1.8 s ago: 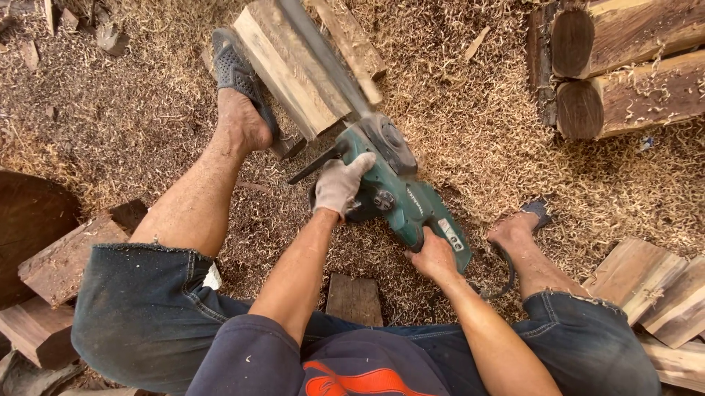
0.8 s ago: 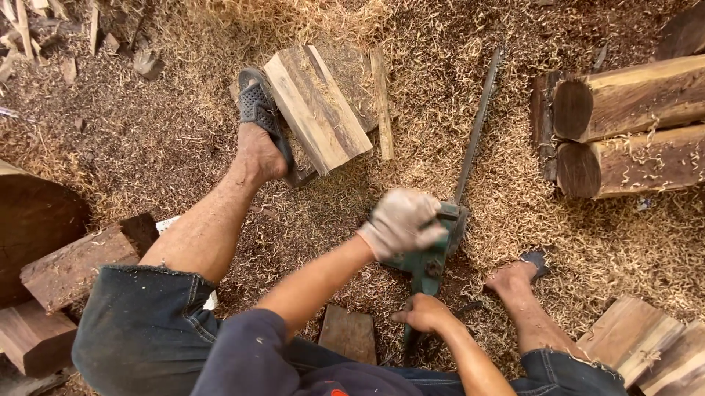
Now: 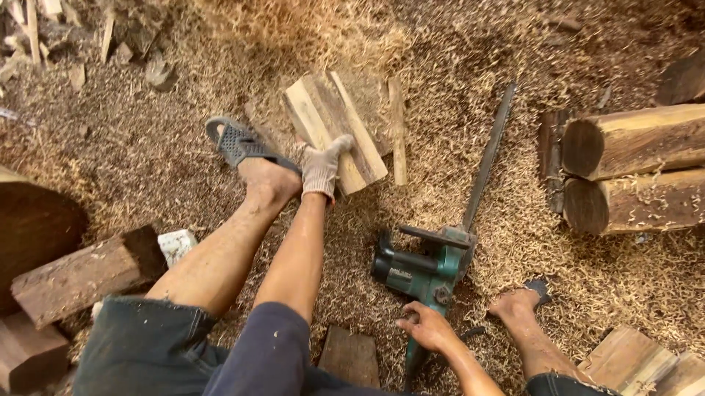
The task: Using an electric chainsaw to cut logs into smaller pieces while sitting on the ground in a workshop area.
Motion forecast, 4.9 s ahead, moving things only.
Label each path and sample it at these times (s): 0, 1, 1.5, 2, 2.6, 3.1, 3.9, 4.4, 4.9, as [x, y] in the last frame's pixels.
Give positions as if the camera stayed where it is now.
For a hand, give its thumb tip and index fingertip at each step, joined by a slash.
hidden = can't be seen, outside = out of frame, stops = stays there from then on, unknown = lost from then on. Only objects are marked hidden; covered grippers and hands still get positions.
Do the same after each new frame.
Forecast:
green electric chainsaw: [443, 262] outside [463, 335] [491, 310] [483, 293] [465, 305] stops
pale striped faceted wood block: [335, 130] [634, 320] outside outside outside hidden hidden hidden hidden
short dark brown log with yellow streaks: [637, 202] [637, 202] [637, 202] [637, 202] [677, 236] [579, 330] [359, 158] stops
thin pale wooden stick: [398, 132] [398, 132] [398, 132] [398, 132] [398, 132] [398, 132] [398, 132] [398, 132] [433, 166]
left hand: [348, 142]/[334, 147] [580, 291]/[570, 283] [462, 282]/[438, 276] [493, 295]/[462, 273] [491, 291]/[473, 261] [573, 324]/[559, 325] [352, 171]/[331, 181] [363, 167]/[331, 174] [357, 160]/[324, 172]
right hand: [397, 327]/[405, 313] outside/[640, 334] outside outside [685, 248]/[655, 245] [607, 381]/[589, 373] [370, 203]/[387, 148] [412, 187]/[411, 181] [427, 187]/[428, 186]

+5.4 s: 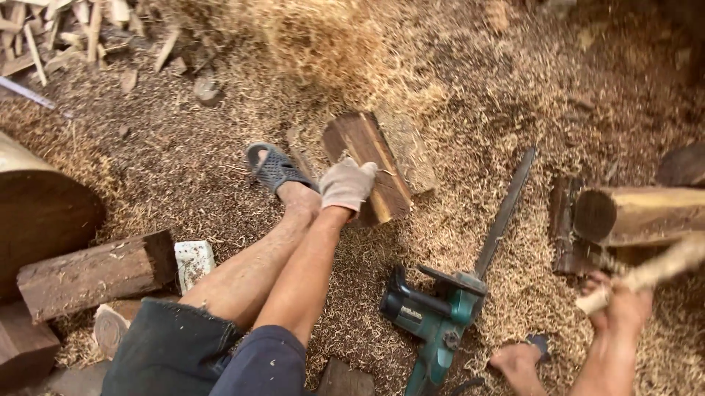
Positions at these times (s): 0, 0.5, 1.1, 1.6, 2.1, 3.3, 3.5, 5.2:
short dark brown log with yellow streaks: [368, 165] [340, 185] [327, 192] stops
thin pale wooden stick: [648, 273] [456, 192] [325, 73] hidden hidden outside hidden hidden
left hand: [370, 167]/[357, 183] [337, 188]/[322, 186] [310, 95]/[309, 110] outside outside outside [254, 88]/[242, 76] [310, 15]/[295, 24]
right hand: [620, 276]/[621, 266] [452, 208]/[452, 202] [387, 288]/[389, 276] [404, 325]/[403, 319] [398, 314]/[396, 308] [399, 319]/[398, 315] [395, 314]/[394, 309] [400, 308]/[398, 303]

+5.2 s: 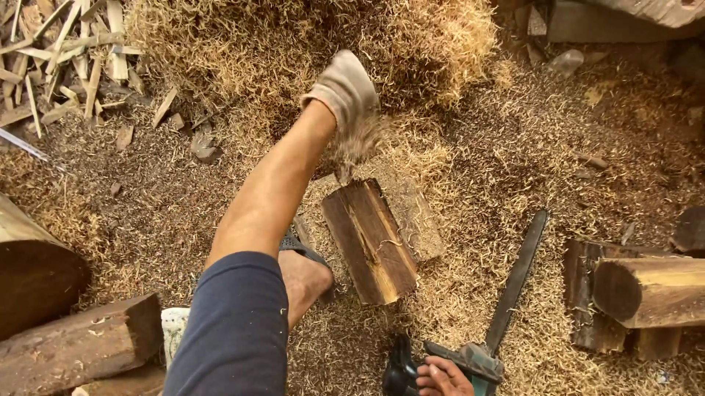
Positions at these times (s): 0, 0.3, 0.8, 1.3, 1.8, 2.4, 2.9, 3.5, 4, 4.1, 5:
green electric chainsaw: [477, 370] [477, 370] [477, 370] [500, 353] [497, 335] [455, 281] [451, 276] [446, 271] [447, 271] [447, 271] [453, 271]
left hand: [361, 66]/[345, 74] [340, 132]/[330, 141] [159, 137]/[74, 99] outside/[487, 381] [509, 342]/[478, 336] [475, 299]/[446, 299] [475, 291]/[433, 291] [465, 281]/[420, 285] [456, 276]/[417, 282] [457, 275]/[418, 278] [457, 270]/[422, 282]

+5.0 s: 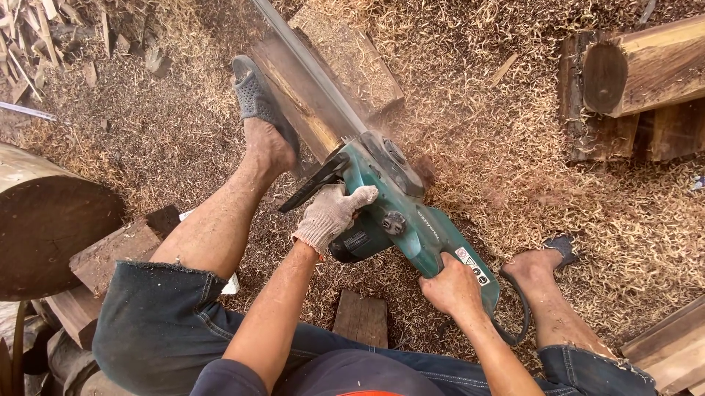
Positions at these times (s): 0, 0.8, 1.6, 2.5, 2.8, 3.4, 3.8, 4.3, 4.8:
green electric chainsaw: [386, 195] [385, 192] [381, 191] [384, 196] [391, 196] [405, 204] [457, 216] [474, 233] [474, 239]
short dark brown log with yellow streaks: [301, 98] [301, 98] [301, 98] [301, 98] [301, 98] [301, 98] [301, 98] [330, 99] [317, 116]
left hand: [377, 192]/[356, 210] [375, 187]/[356, 206] [368, 183]/[349, 203] [378, 195]/[359, 206] [388, 197]/[361, 205] [407, 215]/[380, 217] [467, 237]/[432, 231] [346, 126]/[294, 146] [319, 159]/[320, 160]
right hand: [424, 281]/[436, 268] [423, 280]/[436, 271] [407, 286]/[436, 279] [428, 279]/[437, 267] [436, 278]/[442, 263] [433, 283]/[447, 264] [441, 305]/[458, 304] [434, 295]/[448, 300] [436, 288]/[448, 273]

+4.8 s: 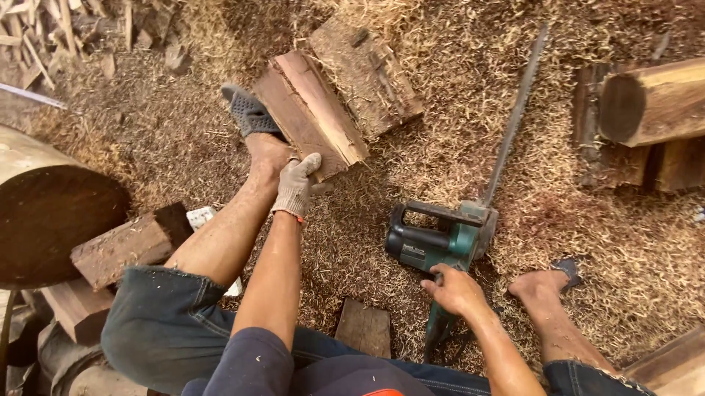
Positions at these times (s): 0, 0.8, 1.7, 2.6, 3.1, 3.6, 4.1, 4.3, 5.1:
green electric chainsaw: [460, 238] [449, 246] [393, 251] [393, 251] [393, 251] [440, 244] [400, 222] [375, 211] [367, 213]
short dark brown log with yellow streaks: [312, 113] [318, 115] [322, 110] [296, 119] [291, 116] stops
left hand: [313, 156]/[314, 158] [310, 119]/[303, 141] [334, 144]/[319, 158] [334, 135]/[287, 131] [376, 188]/[369, 190] [453, 265]/[431, 247] [402, 240]/[380, 240] [376, 219]/[351, 230] [372, 218]/[340, 240]
right hand: [423, 285]/[435, 272] [418, 283]/[428, 267] [343, 166]/[380, 117] [349, 124]/[378, 114] [452, 281]/[473, 262] [435, 288]/[457, 269] [410, 327]/[429, 289] [399, 293]/[423, 271] [396, 291]/[412, 279]

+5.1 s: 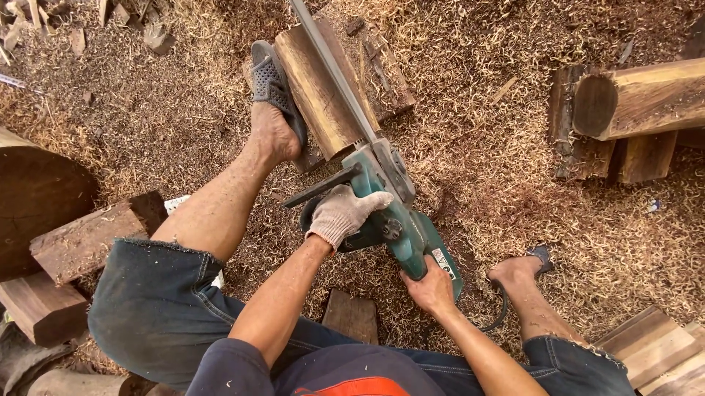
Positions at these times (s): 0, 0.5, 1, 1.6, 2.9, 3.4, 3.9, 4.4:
left hand: [391, 198]/[355, 220] [384, 190]/[352, 207] [385, 185]/[353, 198] [381, 180]/[354, 205] [376, 176]/[353, 192] [373, 172]/[349, 187] [369, 170]/[349, 182] [367, 167]/[346, 181]
right hand: [403, 275]/[418, 264] [401, 275]/[415, 261] [402, 275]/[418, 263] [393, 274]/[416, 265] [391, 265]/[411, 254] [384, 266]/[413, 256] [382, 268]/[410, 258] [377, 272]/[409, 260]

